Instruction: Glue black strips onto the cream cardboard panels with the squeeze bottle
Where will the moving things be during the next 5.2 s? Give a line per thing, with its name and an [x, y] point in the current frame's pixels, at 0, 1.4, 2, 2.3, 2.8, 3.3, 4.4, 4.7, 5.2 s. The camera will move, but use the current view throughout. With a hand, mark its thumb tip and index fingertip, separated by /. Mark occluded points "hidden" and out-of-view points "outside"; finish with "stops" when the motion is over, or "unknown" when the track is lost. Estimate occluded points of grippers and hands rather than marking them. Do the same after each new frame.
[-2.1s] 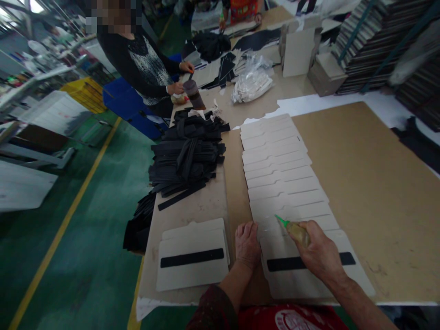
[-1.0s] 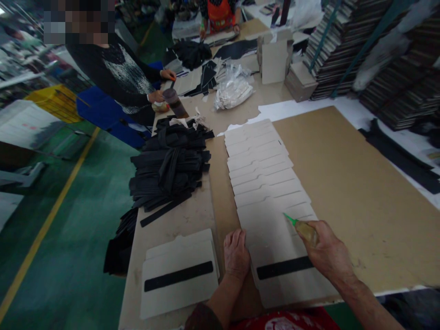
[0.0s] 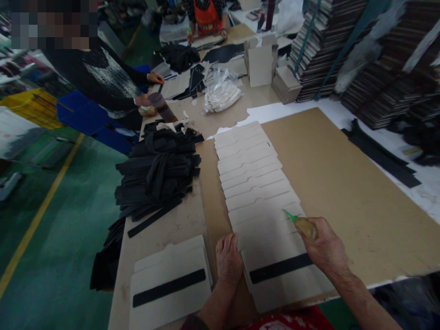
glue squeeze bottle with green nozzle: [305, 227] [317, 220] [308, 210] [300, 213] [280, 220] [273, 221] [250, 228] [271, 223] [251, 210]
left hand: [231, 248]/[236, 235] [231, 249]/[236, 235] [231, 250]/[236, 236] [232, 250]/[237, 236] [232, 250]/[238, 236] [235, 248]/[239, 236] [239, 248]/[240, 237] [234, 246]/[236, 234] [234, 232]/[236, 223]
right hand: [300, 227]/[305, 224] [309, 219]/[320, 217] [299, 210]/[306, 208] [292, 214]/[298, 211] [277, 219]/[282, 215] [269, 222]/[273, 217] [249, 230]/[252, 224] [265, 225]/[271, 218] [245, 212]/[251, 206]

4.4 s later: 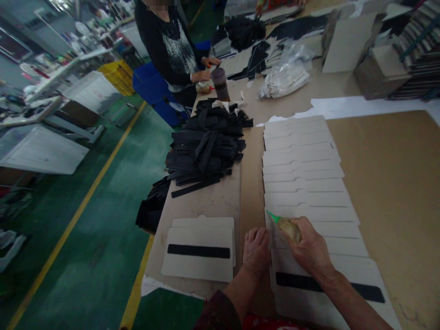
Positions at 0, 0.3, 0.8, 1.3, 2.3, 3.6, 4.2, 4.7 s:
glue squeeze bottle with green nozzle: [289, 228] [316, 232] [295, 211] [285, 211] [289, 211] [329, 212] [328, 212] [357, 212]
left hand: [266, 242]/[270, 232] [262, 238]/[267, 227] [265, 225]/[269, 217] [264, 225]/[268, 217] [262, 225]/[267, 217] stops
right hand: [288, 229]/[291, 225] [309, 232]/[316, 227] [288, 210]/[294, 206] [288, 212]/[288, 208] [291, 211]/[292, 208] [320, 210]/[324, 209] [329, 211]/[332, 209] [347, 210]/[353, 210]

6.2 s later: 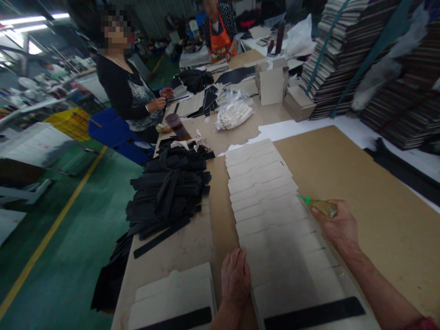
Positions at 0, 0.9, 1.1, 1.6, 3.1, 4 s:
glue squeeze bottle with green nozzle: [322, 208] [300, 212] [301, 213] [283, 218] [282, 221] [306, 198]
right hand: [315, 208]/[325, 206] [297, 212]/[302, 210] [294, 214]/[299, 211] [279, 218]/[284, 215] [276, 222]/[285, 217] [298, 199]/[306, 197]

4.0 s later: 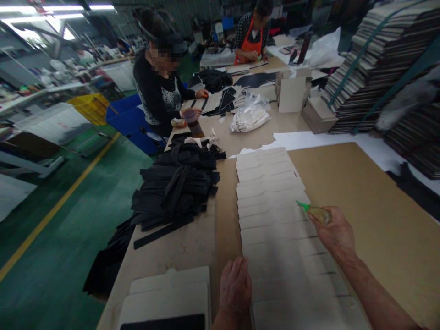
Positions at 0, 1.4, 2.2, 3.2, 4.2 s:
glue squeeze bottle with green nozzle: [318, 214] [287, 218] [267, 221] [276, 222] [258, 213]
left hand: [241, 273]/[246, 261] [242, 274]/[247, 260] [244, 275]/[248, 261] [236, 262]/[241, 256] [239, 229]/[240, 219]
right hand: [310, 214]/[318, 213] [283, 217]/[290, 215] [261, 222]/[267, 219] [270, 221]/[277, 217] [255, 213]/[259, 210]

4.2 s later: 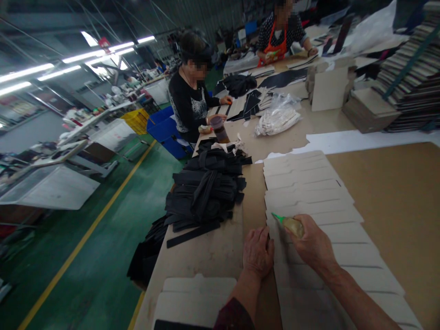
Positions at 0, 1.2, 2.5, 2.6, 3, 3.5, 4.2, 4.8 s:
glue squeeze bottle with green nozzle: [292, 225] [316, 223] [333, 220] [340, 219] [349, 220] [338, 221] [372, 219] [350, 222]
right hand: [290, 226]/[294, 222] [308, 223]/[313, 221] [328, 219]/[334, 220] [329, 218]/[336, 220] [340, 220]/[346, 220] [337, 220]/[343, 220] [360, 218]/[368, 219] [345, 220]/[352, 220]

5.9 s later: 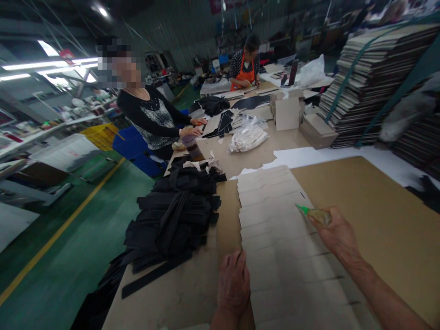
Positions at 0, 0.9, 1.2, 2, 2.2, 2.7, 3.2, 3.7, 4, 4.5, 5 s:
glue squeeze bottle with green nozzle: [318, 216] [301, 219] [294, 220] [271, 224] [265, 226] [258, 228] [280, 220] [268, 215] [264, 215] [264, 217] [270, 214]
left hand: [241, 266]/[246, 253] [242, 267]/[247, 253] [243, 267]/[248, 254] [244, 270]/[248, 254] [245, 270]/[249, 255] [245, 270]/[249, 255] [240, 241]/[242, 230] [241, 236]/[245, 227] stops
right hand: [311, 216]/[319, 215] [292, 219]/[299, 218] [286, 220]/[293, 219] [266, 225]/[272, 223] [260, 226]/[266, 225] [256, 228]/[260, 225] [273, 221]/[282, 218] [262, 216]/[269, 212] [259, 217]/[266, 212] [261, 217]/[266, 215] [267, 214]/[272, 214]

